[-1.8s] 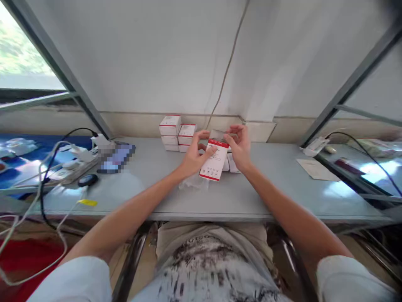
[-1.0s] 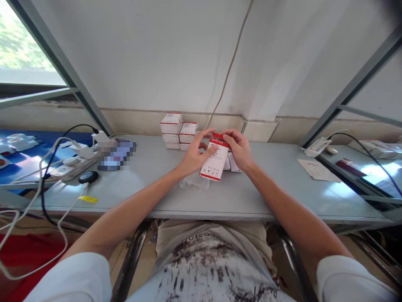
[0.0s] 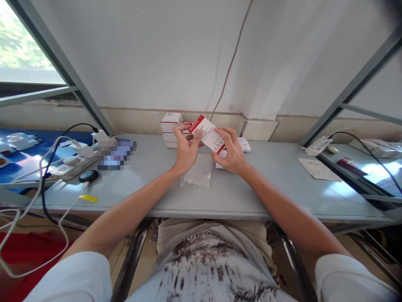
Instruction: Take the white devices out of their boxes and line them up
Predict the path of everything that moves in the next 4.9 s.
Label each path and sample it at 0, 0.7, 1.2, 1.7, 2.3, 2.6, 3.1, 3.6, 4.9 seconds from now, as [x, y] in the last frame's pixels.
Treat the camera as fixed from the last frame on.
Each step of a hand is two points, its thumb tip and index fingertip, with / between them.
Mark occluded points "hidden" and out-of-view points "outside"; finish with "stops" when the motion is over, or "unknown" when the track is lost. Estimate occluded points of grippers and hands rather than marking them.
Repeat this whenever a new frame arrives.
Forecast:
white and red carton: [208, 135] [259, 131] [259, 138] [258, 140] [265, 142] stops
white rounded device: [238, 162] [238, 162] [238, 162] [238, 162] [238, 162] [238, 162] [243, 162] [247, 150] [227, 141]
clear plastic bag: [198, 173] [198, 173] [198, 173] [198, 173] [198, 173] [198, 173] [200, 172] [204, 165] [204, 158]
left hand: [200, 129]/[192, 124] [209, 143]/[208, 135] [209, 145]/[208, 142] [207, 152]/[202, 157] [208, 162]/[201, 165] [208, 161]/[201, 163] [205, 159]/[202, 161] [212, 149]/[210, 151] [212, 146]/[213, 147]
right hand: [211, 153]/[212, 128] [255, 134]/[260, 128] [254, 138]/[260, 137] [255, 141]/[260, 138] [234, 140]/[241, 147] [227, 155]/[241, 158] [231, 158]/[243, 161] [236, 145]/[244, 141] [225, 134]/[232, 138]

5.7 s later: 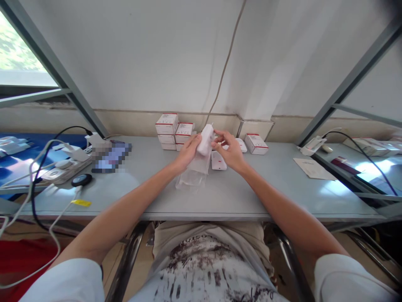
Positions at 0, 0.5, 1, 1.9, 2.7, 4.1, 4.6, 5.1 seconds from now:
white and red carton: [167, 124] [167, 124] [167, 124] [167, 124] [167, 124] [196, 136] [205, 139] [210, 142]
white rounded device: [208, 144] [203, 152] [201, 161] [204, 138] [219, 137] [228, 138] [230, 134] [223, 135]
clear plastic bag: [202, 155] [202, 157] [200, 163] [208, 133] [223, 135] [230, 136] [234, 132] [225, 134]
right hand: [212, 142]/[213, 132] [217, 139]/[218, 141] [216, 139]/[218, 142] [220, 136]/[220, 139] [233, 126]/[231, 138] [239, 128]/[240, 139] [237, 128]/[236, 133] [226, 133]/[219, 137]

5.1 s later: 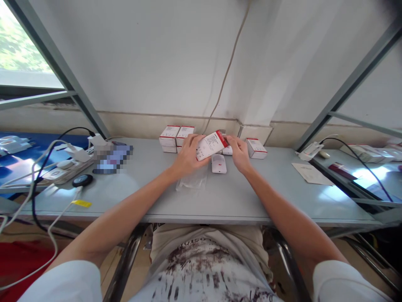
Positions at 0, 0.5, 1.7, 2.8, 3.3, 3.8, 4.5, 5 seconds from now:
white and red carton: [211, 145] [208, 144] [213, 163] [209, 162] [203, 145] [208, 142] [271, 135] [266, 142]
left hand: [209, 158]/[207, 137] [213, 153]/[202, 140] [215, 151]/[212, 146] [213, 149]/[210, 142] [199, 137]/[189, 132] [206, 144]/[194, 132] [203, 151]/[201, 147] [202, 154]/[199, 153]
right hand: [227, 137]/[220, 141] [219, 142]/[227, 137] [224, 136]/[227, 140] [220, 142]/[218, 145] [202, 165]/[208, 138] [209, 156]/[209, 137] [269, 141]/[275, 134] [267, 143]/[270, 140]

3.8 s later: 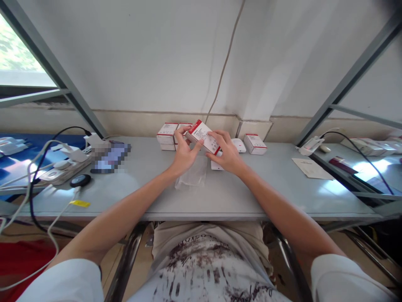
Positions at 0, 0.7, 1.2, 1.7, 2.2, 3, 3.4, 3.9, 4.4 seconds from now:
white and red carton: [205, 138] [270, 130] [266, 137] [265, 139] [269, 141] [269, 145] stops
left hand: [204, 141]/[191, 129] [201, 148]/[199, 144] [200, 151]/[198, 151] [200, 154]/[196, 155] [200, 157]/[195, 160] [199, 160]/[197, 159] [201, 160]/[201, 158] [202, 156]/[206, 160] [205, 163]/[200, 159]
right hand: [207, 153]/[207, 133] [268, 136]/[274, 129] [267, 139]/[269, 135] [264, 137]/[267, 137] [260, 137]/[262, 140] [216, 152]/[214, 149] [213, 160]/[214, 153] [214, 163]/[218, 154] [217, 152]/[224, 154]

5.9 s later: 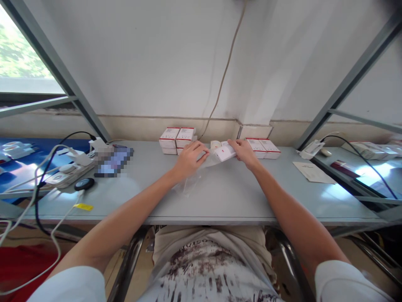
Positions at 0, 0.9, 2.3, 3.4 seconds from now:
white rounded device: [225, 152] [215, 147] [209, 148] [212, 151]
clear plastic bag: [202, 164] [202, 162] [213, 145] [214, 146]
left hand: [208, 153]/[208, 154] [214, 155]/[211, 139] [215, 157]/[210, 137] [216, 161]/[211, 143]
right hand: [227, 139]/[233, 149] [225, 135]/[223, 142] [216, 149]/[220, 151] [221, 138]/[221, 149]

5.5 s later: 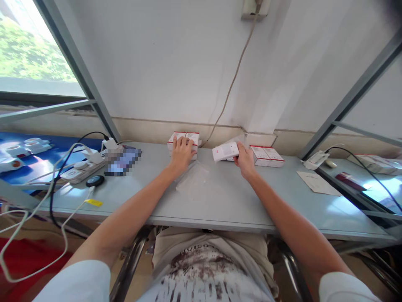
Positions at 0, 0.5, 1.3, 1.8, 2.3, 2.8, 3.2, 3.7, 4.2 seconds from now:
white and red carton: [192, 139] [194, 138] [209, 141] [215, 153] [207, 152] [211, 155] [215, 155] [210, 156] [213, 167]
white rounded device: [225, 152] [229, 149] [233, 145] [236, 145] [234, 147] [233, 150] [227, 150] hidden hidden
clear plastic bag: [230, 148] [232, 147] [236, 144] [238, 143] [236, 145] [236, 148] [231, 145] [223, 145] hidden
left hand: [195, 151]/[195, 145] [199, 153]/[197, 147] [207, 156]/[203, 140] [215, 166]/[212, 143] [205, 161]/[214, 142] [209, 164]/[218, 144] [212, 163]/[217, 143] [218, 159]/[206, 140] [218, 155]/[215, 149]

